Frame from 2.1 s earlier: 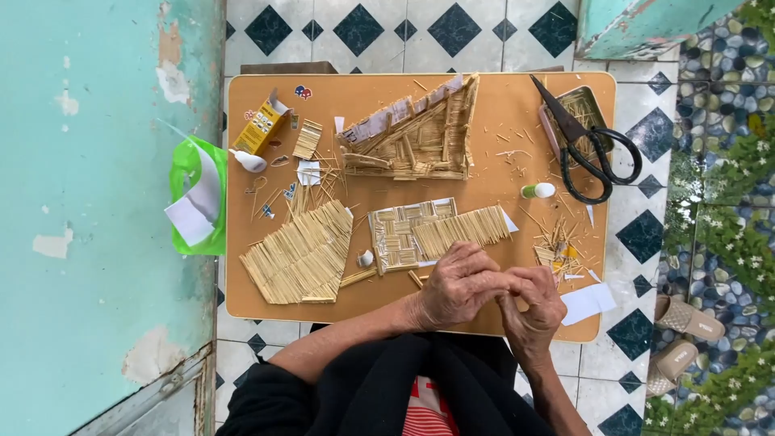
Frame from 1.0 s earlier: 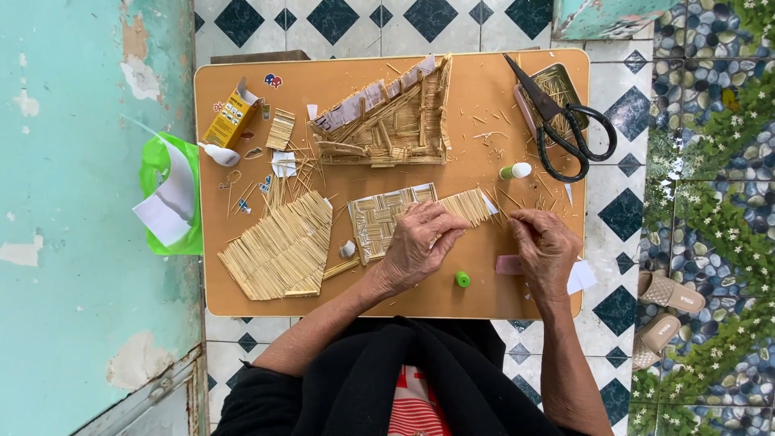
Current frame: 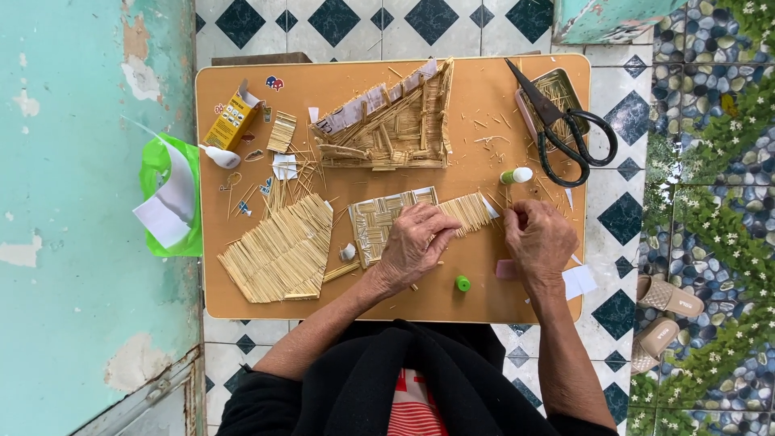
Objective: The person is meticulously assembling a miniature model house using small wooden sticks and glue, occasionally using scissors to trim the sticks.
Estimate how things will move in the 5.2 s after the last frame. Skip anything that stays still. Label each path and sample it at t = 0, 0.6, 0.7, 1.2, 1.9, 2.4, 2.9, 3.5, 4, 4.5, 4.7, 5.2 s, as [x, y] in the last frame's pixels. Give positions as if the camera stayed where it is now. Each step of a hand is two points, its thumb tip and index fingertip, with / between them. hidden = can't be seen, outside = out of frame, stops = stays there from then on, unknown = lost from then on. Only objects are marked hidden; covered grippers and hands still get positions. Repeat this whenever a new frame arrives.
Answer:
small bunch of wooden sticks: hidden hidden hidden hidden hidden [518, 233] [477, 224] [416, 185] [414, 193] [429, 203] [444, 210] [487, 213]
left hand: [456, 229]/[457, 229] [447, 228]/[450, 228] [445, 230]/[448, 230] [439, 228]/[442, 228] [436, 228]/[439, 228] [466, 224]/[472, 214] [478, 220]/[475, 213] [426, 190]/[422, 188] [425, 199]/[421, 196] [436, 207]/[430, 204] [453, 217]/[449, 214] [495, 220]/[493, 217]
right hand: [511, 212]/[513, 214] [498, 228]/[515, 213] [501, 227]/[516, 213] [508, 217]/[514, 215] [518, 210]/[525, 215] [520, 223]/[518, 227] [480, 230]/[481, 231] [509, 213]/[513, 212] [518, 209]/[527, 209] [518, 214]/[528, 212] [519, 215]/[528, 213] [517, 231]/[518, 235]

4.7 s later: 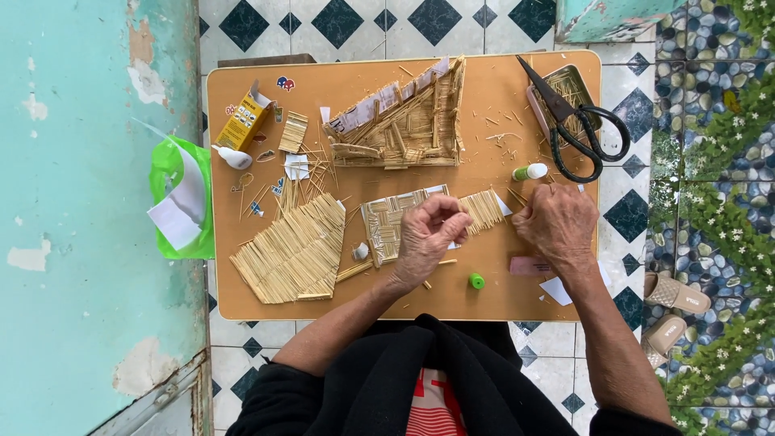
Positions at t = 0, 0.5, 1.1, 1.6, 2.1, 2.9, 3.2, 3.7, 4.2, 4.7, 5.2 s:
small bunch of wooden sticks: [461, 208] [504, 211] [492, 200] [451, 185] [468, 200] [514, 220] [518, 220] [530, 226] [526, 244] [522, 252] [518, 258]
left hand: [471, 215]/[466, 212] [512, 218]/[509, 214] [490, 200]/[491, 199] [456, 189]/[454, 188] [473, 203]/[471, 202] [516, 216]/[513, 217] [519, 218]/[519, 217] [533, 230]/[530, 230] [524, 245]/[524, 244] [519, 244]/[512, 252] [511, 247]/[509, 255]
right hand: [533, 213]/[542, 210] [533, 228]/[534, 232] [551, 203]/[551, 205] [535, 213]/[539, 212] [531, 212]/[538, 210] [521, 233]/[523, 236] [523, 230]/[525, 232] [530, 228]/[536, 222] [526, 248]/[533, 241] [522, 255]/[527, 250] [518, 262]/[525, 258]

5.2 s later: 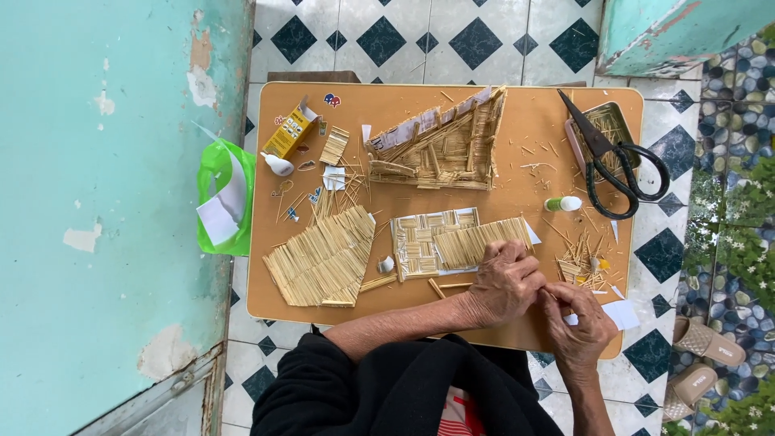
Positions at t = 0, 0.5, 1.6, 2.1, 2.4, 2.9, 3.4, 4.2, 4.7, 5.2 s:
small bunch of wooden sticks: [544, 286] [544, 286] [547, 282] [553, 286] [548, 291] [552, 300] [562, 298] [565, 302] [556, 297] [552, 291]
left hand: [538, 275]/[534, 282] [540, 277]/[535, 280] [547, 275]/[539, 279] [553, 292]/[555, 283] [555, 289]/[546, 289] [555, 297]/[546, 299] [568, 300]/[553, 300] [570, 310]/[579, 295] [562, 300]/[556, 300] [548, 294]/[552, 296]
right hand: [543, 290]/[550, 287] [543, 292]/[550, 287] [546, 282]/[549, 280] [553, 289]/[560, 284] [554, 292]/[554, 290] [551, 304]/[560, 306] [564, 296]/[566, 299] [565, 303]/[572, 305] [555, 290]/[559, 292] [550, 289]/[555, 295]

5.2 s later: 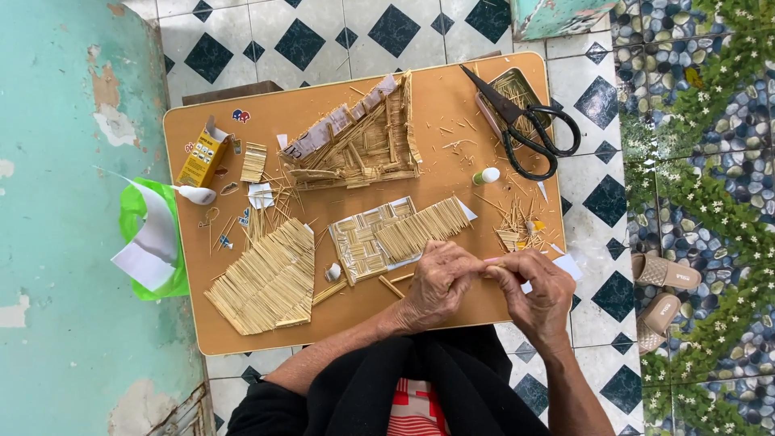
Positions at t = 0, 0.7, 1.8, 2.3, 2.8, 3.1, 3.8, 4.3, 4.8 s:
small bunch of wooden sticks: [486, 266] [442, 237] [478, 239] [480, 247] [489, 257] [475, 249] [451, 238] [446, 234] hidden
left hand: [482, 270]/[487, 271] [429, 237]/[447, 235] [476, 240]/[477, 226] [485, 256]/[482, 250] [492, 260]/[496, 256] [474, 250]/[478, 248] [452, 240]/[457, 238] [442, 235]/[448, 233] [455, 230]/[464, 219]
right hand: [484, 264]/[489, 269] [495, 199]/[495, 209] [481, 230]/[484, 234] [483, 242]/[483, 241] [488, 258]/[492, 254] [501, 238]/[508, 239] [485, 240]/[484, 238] stops

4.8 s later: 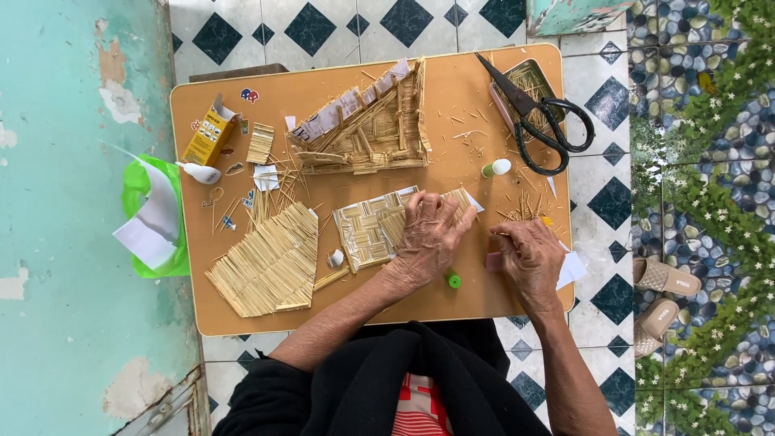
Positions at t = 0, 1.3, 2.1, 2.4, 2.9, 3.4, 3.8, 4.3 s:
left hand: [460, 222]/[470, 211] [472, 233]/[486, 214] [481, 244]/[478, 239] [480, 239]/[482, 236] [485, 240]/[488, 235] [470, 227]/[474, 226] [489, 239]/[492, 231] [491, 239]/[489, 232]

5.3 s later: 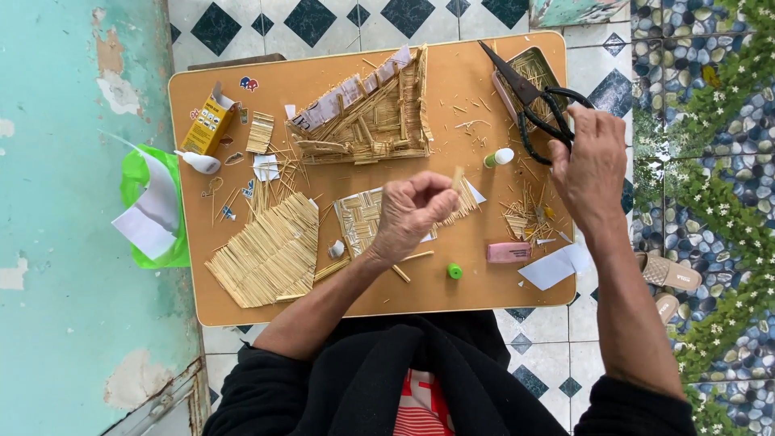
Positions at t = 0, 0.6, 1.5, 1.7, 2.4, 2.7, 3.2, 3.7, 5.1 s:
large black scissors: [538, 98] [554, 97] [584, 237] [589, 241] [564, 246] [564, 246] [567, 248] [582, 260] [584, 267]
small bunch of wooden sticks: [458, 180] [455, 186] [498, 187] [500, 190] [520, 210] [524, 217] [527, 220] [549, 228] [552, 232]
left hand: [461, 192]/[460, 190] [451, 202]/[454, 200] [491, 207]/[494, 201] [492, 209]/[496, 203] [509, 225]/[515, 217] [514, 232]/[524, 222] [518, 232]/[527, 223] [539, 237]/[557, 235] [540, 239]/[548, 241]
right hand: [559, 138]/[572, 109] [564, 142]/[577, 103] [573, 281]/[617, 213] [579, 287]/[584, 227] [553, 295]/[555, 221] [554, 292]/[554, 222] [550, 292]/[555, 229] [560, 280]/[565, 237] [560, 290]/[573, 245]

